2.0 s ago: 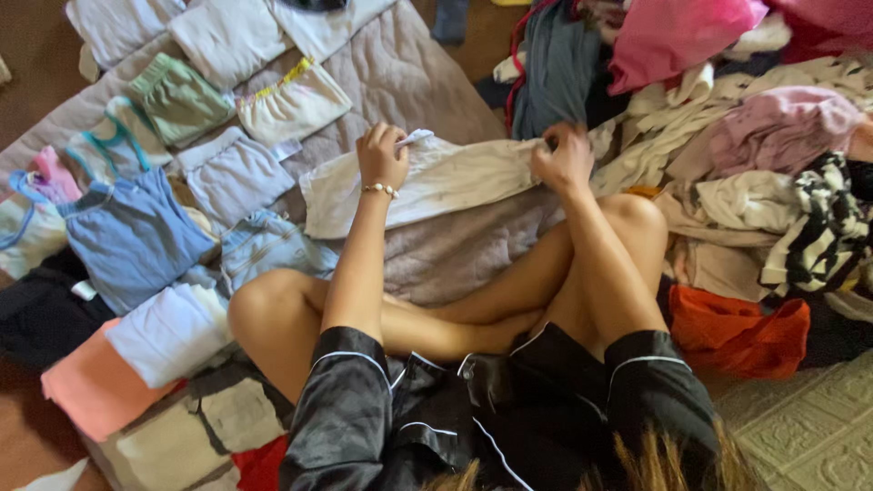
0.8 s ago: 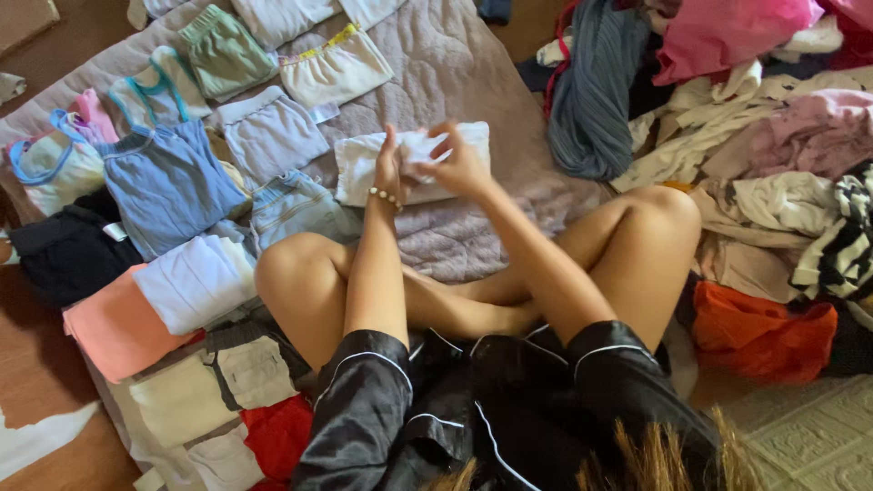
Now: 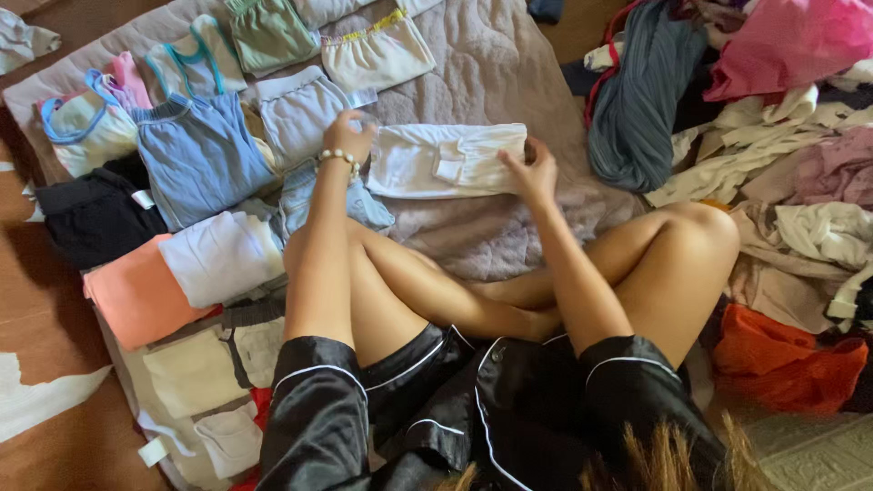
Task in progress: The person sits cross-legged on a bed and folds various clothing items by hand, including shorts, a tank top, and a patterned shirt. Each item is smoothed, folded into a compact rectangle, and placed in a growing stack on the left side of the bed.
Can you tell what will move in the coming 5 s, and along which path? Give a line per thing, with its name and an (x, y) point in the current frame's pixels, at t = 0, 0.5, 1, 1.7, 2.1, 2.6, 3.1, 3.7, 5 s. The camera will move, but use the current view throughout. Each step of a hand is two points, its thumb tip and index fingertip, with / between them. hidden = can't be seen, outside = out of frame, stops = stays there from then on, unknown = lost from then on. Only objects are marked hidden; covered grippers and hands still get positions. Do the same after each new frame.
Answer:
white pants: (447, 160) (481, 153) (441, 157) (440, 156) (439, 155) (441, 131) (417, 125) (247, 142) (97, 208)
left hand: (372, 129)/(359, 120) (494, 132)/(502, 125) (421, 125)/(432, 142) (410, 144)/(400, 148) (405, 142)/(398, 149) (403, 118)/(408, 138) (374, 106)/(385, 119) (194, 204)/(210, 168) (128, 207)/(58, 195)
right hand: (503, 154)/(524, 141) (539, 137)/(548, 133) (438, 150)/(439, 130) (413, 179)/(424, 131) (439, 208)/(440, 164) (448, 164)/(439, 125) (451, 94)/(427, 102) (259, 115)/(265, 134) (232, 191)/(229, 165)

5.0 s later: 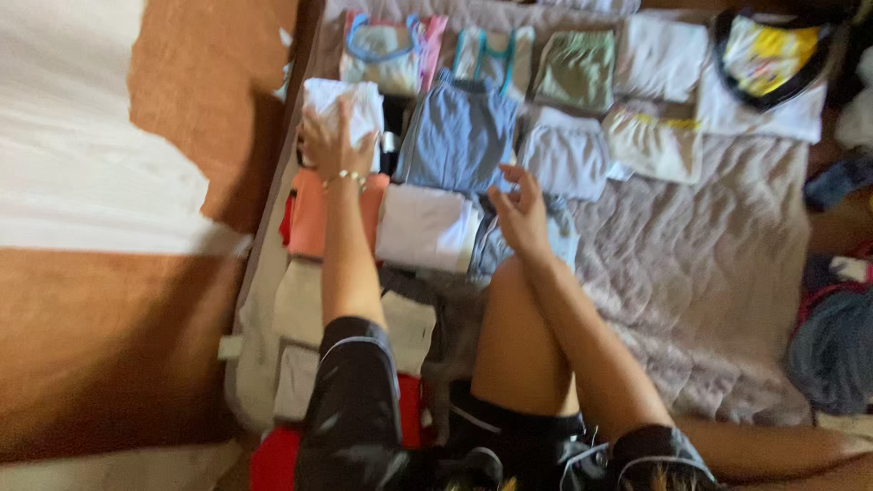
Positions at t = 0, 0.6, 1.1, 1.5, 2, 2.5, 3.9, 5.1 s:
bright pink garment: outside outside outside outside outside outside (837, 274) (761, 356)
left hand: (374, 141)/(344, 101) (454, 123)/(409, 83) (744, 235)/(725, 173) (668, 281)/(671, 262) (627, 274)/(635, 253) (644, 258)/(656, 242) (607, 183)/(603, 175) (659, 318)/(674, 288)
right hand: (493, 193)/(502, 172) (543, 192)/(574, 163) (765, 266)/(832, 246) (846, 359)/outside outside outside (854, 342)/outside outside

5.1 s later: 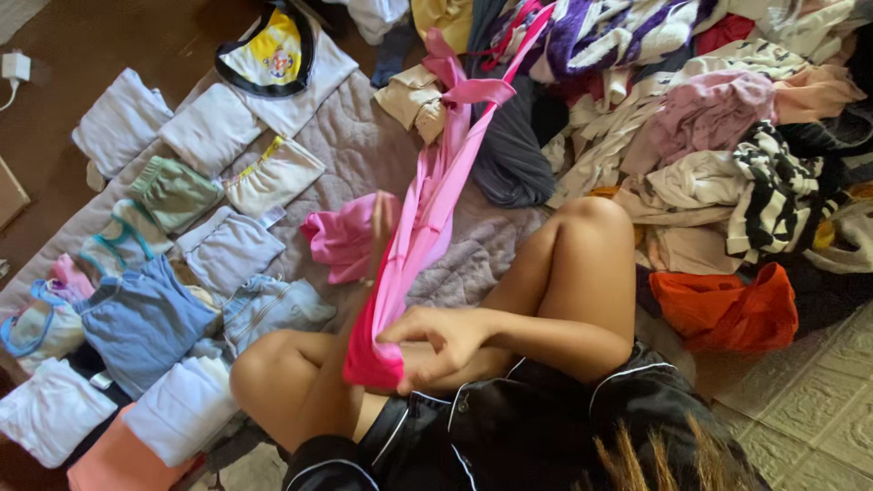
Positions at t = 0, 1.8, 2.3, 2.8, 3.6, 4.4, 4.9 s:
bright pink garment: (416, 239) (396, 206) (332, 23) (325, 27) hidden hidden hidden
cream shorts: (413, 101) (413, 101) (413, 101) (406, 98) (380, 221) (415, 241) (391, 199)
left hand: (387, 266)/(379, 236) (318, 264)/(312, 243) (327, 261)/(322, 242) (334, 250)/(323, 231) (397, 217)/(405, 191) (374, 246)/(354, 216) (342, 227)/(310, 227)
right hand: (408, 389)/(398, 370) (394, 156)/(390, 153) (410, 46)/(391, 24) (442, 99)/(434, 81) (426, 195)/(414, 196) (449, 181)/(447, 185) (443, 164)/(456, 143)

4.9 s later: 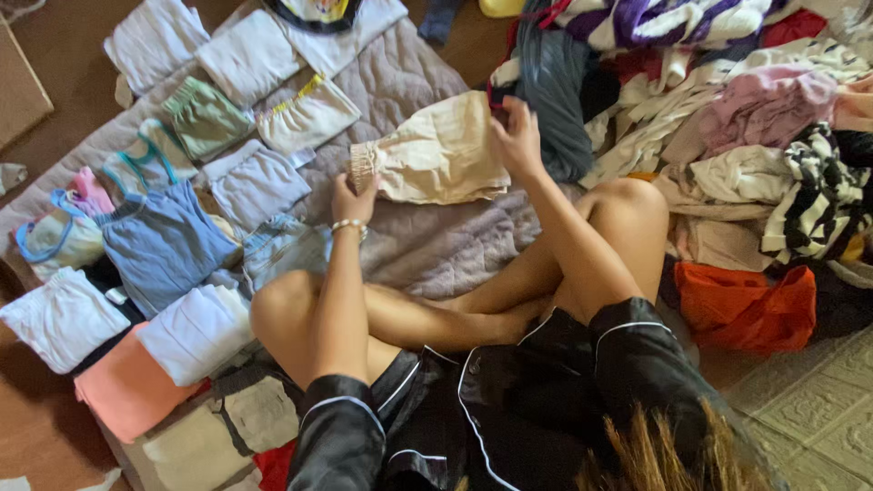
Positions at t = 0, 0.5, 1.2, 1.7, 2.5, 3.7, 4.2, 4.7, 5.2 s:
cream shorts: (436, 153) (433, 156) (442, 162) (430, 175) (433, 159) (430, 170) (420, 162) (422, 156) (456, 127)
left hand: (376, 177)/(343, 173) (382, 194)/(368, 197) (389, 185)/(377, 173) (395, 242)/(403, 225) (373, 186)/(369, 186) (367, 190)/(355, 195) (377, 192)/(358, 201) (372, 186)/(357, 198) (451, 121)/(433, 133)
right hand: (490, 126)/(506, 105) (499, 154)/(500, 151) (510, 188)/(510, 156) (499, 176)/(486, 167) (478, 134)/(469, 124) (471, 207)/(458, 191) (450, 161)/(451, 148) (423, 190)/(426, 158) (482, 139)/(459, 132)

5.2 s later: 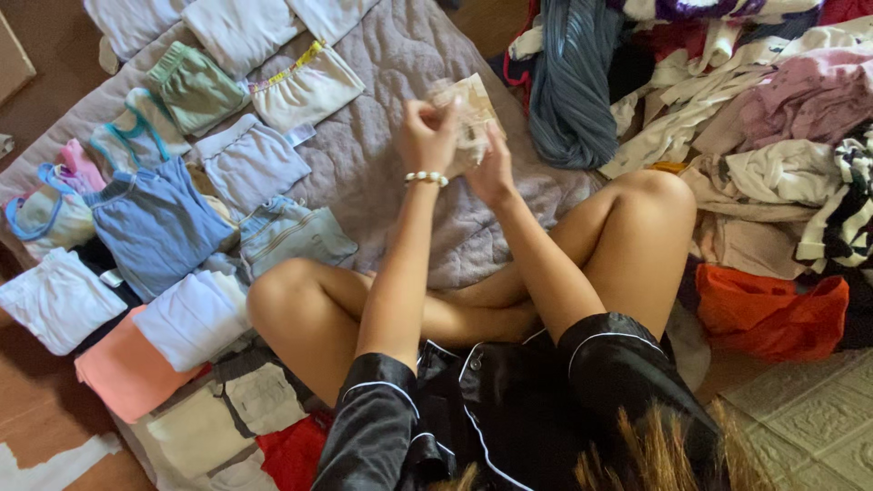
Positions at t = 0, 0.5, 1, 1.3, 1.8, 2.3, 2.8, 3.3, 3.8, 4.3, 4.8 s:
cream shorts: (464, 120) (472, 118) (457, 143) (451, 142) (452, 137) (448, 125) (306, 211) outside outside outside outside
left hand: (457, 102)/(436, 115) (439, 135)/(422, 99) (444, 151)/(435, 134) (430, 134)/(417, 127) (420, 133)/(415, 143) (418, 129)/(412, 141) (275, 218)/(272, 212) outside outside (285, 459)/(247, 473) (267, 444)/(223, 467)
right hand: (492, 122)/(466, 111) (488, 132)/(477, 118) (483, 140)/(491, 141) (485, 146)/(491, 146) (476, 129)/(503, 124) (483, 109)/(484, 120) (337, 163)/(337, 159) outside/(111, 490) outside/(262, 464) (270, 443)/(279, 419) (219, 453)/(198, 442)

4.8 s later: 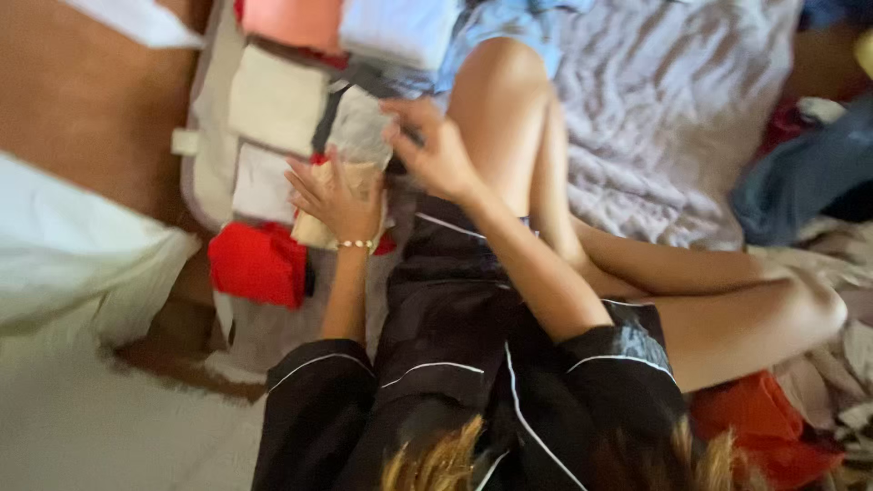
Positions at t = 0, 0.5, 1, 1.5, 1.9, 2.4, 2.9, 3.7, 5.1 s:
cream shorts: (337, 202) (390, 192) stops
light pink patterned top: outside outside outside outside outside (850, 196) (821, 181) outside (807, 182)
left hand: (378, 172)/(331, 146) (702, 71)/(718, 1) (781, 154)/(829, 111) (688, 181)/(722, 135) (691, 174)/(729, 130) (712, 123)/(708, 91) (684, 191)/(712, 165) (798, 111)/(807, 100) (823, 138)/(842, 140)
right hand: (391, 135)/(389, 107) (783, 145)/(786, 125) outside outside outside (729, 221)/(744, 205) (805, 232)/(840, 223) outside (809, 178)/(850, 159)

